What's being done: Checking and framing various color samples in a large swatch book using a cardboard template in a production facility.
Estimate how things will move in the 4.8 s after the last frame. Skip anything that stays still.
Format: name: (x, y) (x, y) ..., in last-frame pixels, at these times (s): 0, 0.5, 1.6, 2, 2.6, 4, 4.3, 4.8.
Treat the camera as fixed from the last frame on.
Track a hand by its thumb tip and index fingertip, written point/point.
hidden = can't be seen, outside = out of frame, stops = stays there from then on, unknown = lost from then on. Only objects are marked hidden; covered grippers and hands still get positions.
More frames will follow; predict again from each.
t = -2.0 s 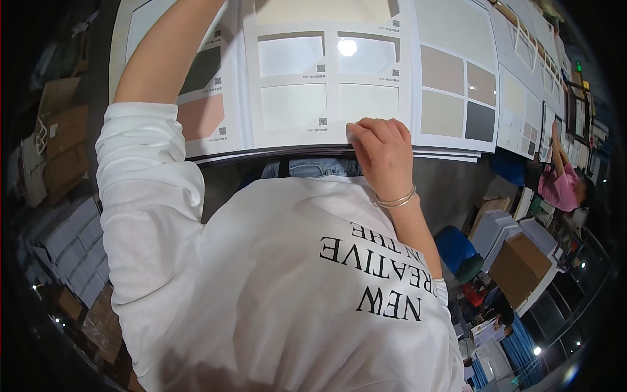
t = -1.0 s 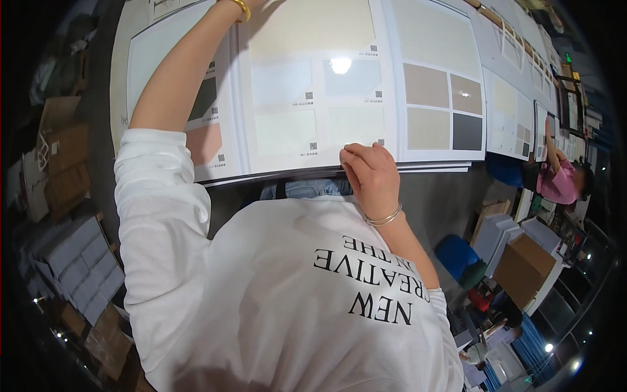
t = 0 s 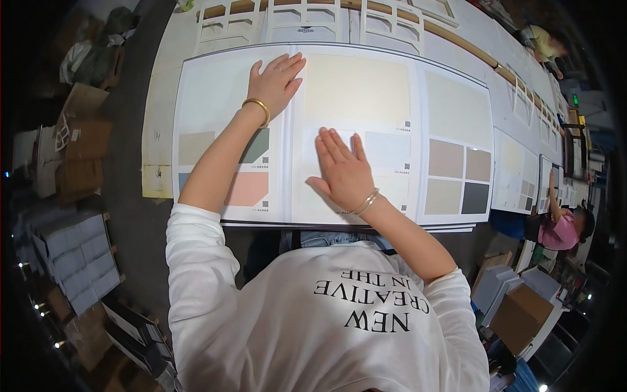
large tri-fold color swatch board: (351, 132) (351, 132) (351, 132) (351, 132) (351, 132) (362, 131) (366, 132) (454, 167)
white cardboard frame with five windows: (359, 131) (359, 131) (359, 131) (359, 131) (359, 131) (361, 127) (364, 129) (454, 164)
left hand: (296, 80)/(302, 63) (293, 78)/(299, 58) (285, 75)/(292, 54) (289, 194)/(295, 162) (308, 227)/(304, 194) (179, 177)/(169, 170) (178, 177)/(167, 172) (267, 185)/(269, 180)
right hand: (312, 177)/(324, 137) (316, 89)/(327, 61) unknown

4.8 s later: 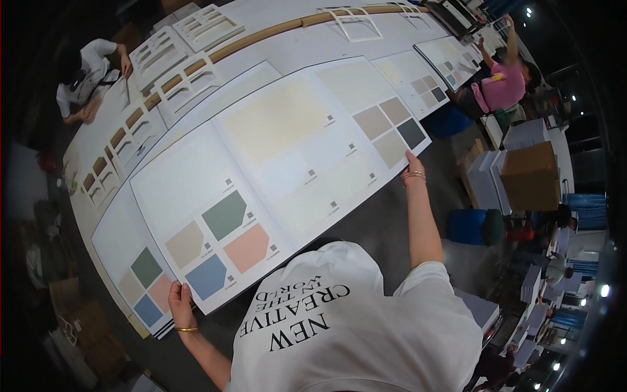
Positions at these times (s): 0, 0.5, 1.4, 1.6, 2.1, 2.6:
large tri-fold color swatch board: (299, 152) (379, 97) (388, 93) (387, 88) (380, 80) (380, 80)
white cardboard frame with five windows: (299, 149) (379, 96) (389, 91) (388, 88) (381, 79) (381, 79)
left hand: (185, 284)/(184, 279) (260, 169)/(254, 153) (328, 203)/(331, 186) (263, 233)/(258, 216) (103, 268)/(98, 265) (128, 236)/(122, 229)
right hand: (406, 149)/(404, 148) (454, 118)/(453, 114) (386, 144)/(384, 150) (386, 145)/(387, 152) (341, 120)/(345, 104) (236, 258)/(232, 225)

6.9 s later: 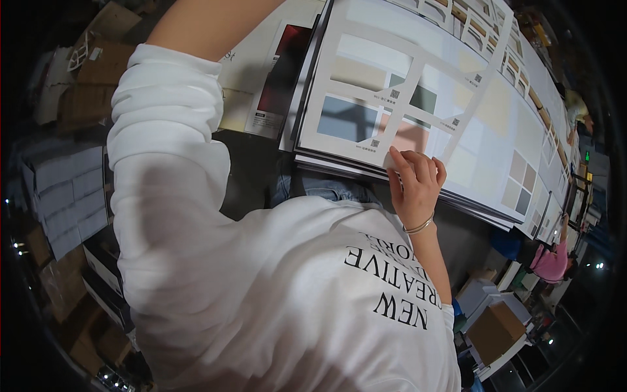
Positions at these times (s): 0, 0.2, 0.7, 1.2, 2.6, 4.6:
white cardboard frame with five windows: (416, 57) (409, 60) (401, 66) (399, 68) (397, 69) (390, 76)
left hand: outside outside outside outside outside (391, 13)/(387, 9)

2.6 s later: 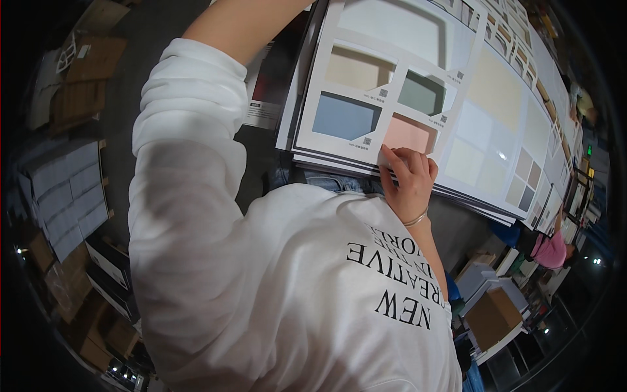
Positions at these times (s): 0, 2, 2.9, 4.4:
right hand: (388, 168)/(385, 147) (389, 172)/(387, 150) (375, 168)/(404, 133) (405, 179)/(413, 142)

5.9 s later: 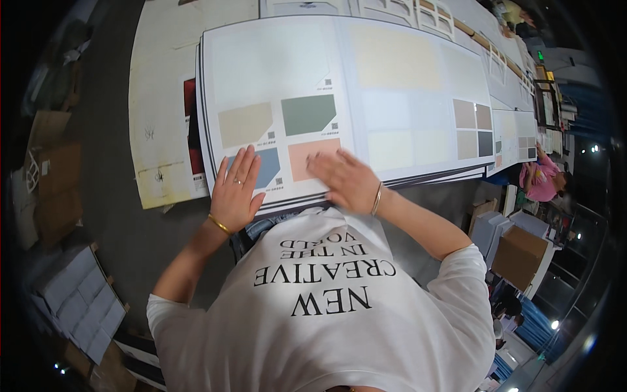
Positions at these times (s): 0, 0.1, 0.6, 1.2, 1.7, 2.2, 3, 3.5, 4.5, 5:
white cardboard frame with five windows: (387, 10) (387, 10) (387, 10) (387, 10) (387, 10) (367, 17) outside (479, 51) (454, 84) (497, 81)
left hand: (261, 193)/(257, 156) (260, 194)/(255, 156) (260, 191)/(257, 155) (282, 140)/(282, 110) (382, 10)/outside (357, 17)/(355, 9) outside (480, 42)/(469, 49) outside unknown
right hand: (326, 189)/(311, 160) (328, 142)/(323, 109) (319, 56)/(322, 30) (364, 211)/(348, 202) (439, 167)/(446, 144) (433, 184)/(438, 162) (449, 150)/(456, 133) (502, 53)/(516, 47) (499, 101)/(500, 94) (473, 132)/(479, 129)

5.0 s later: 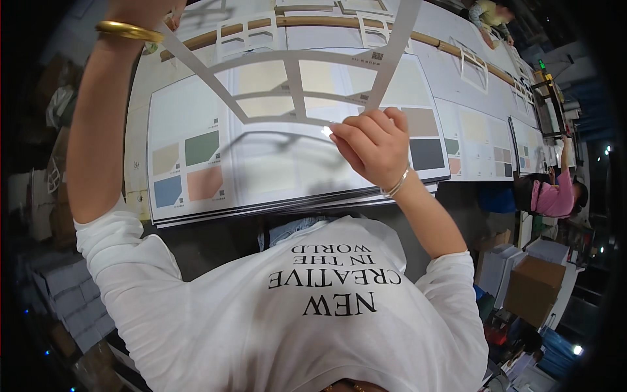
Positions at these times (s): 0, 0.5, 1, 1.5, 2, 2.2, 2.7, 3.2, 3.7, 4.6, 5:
white cardboard frame with five windows: (291, 56) (254, 70) (284, 109) (284, 108) (285, 106) (284, 106) (283, 108) (283, 107) (288, 110) stops
right hand: (342, 132)/(339, 124) (303, 171)/(298, 161) (304, 202)/(302, 191) (311, 198)/(303, 184) (311, 197)/(304, 183) (311, 197)/(303, 184) (311, 198)/(302, 184) (312, 197)/(303, 184) (317, 198)/(308, 185) stops

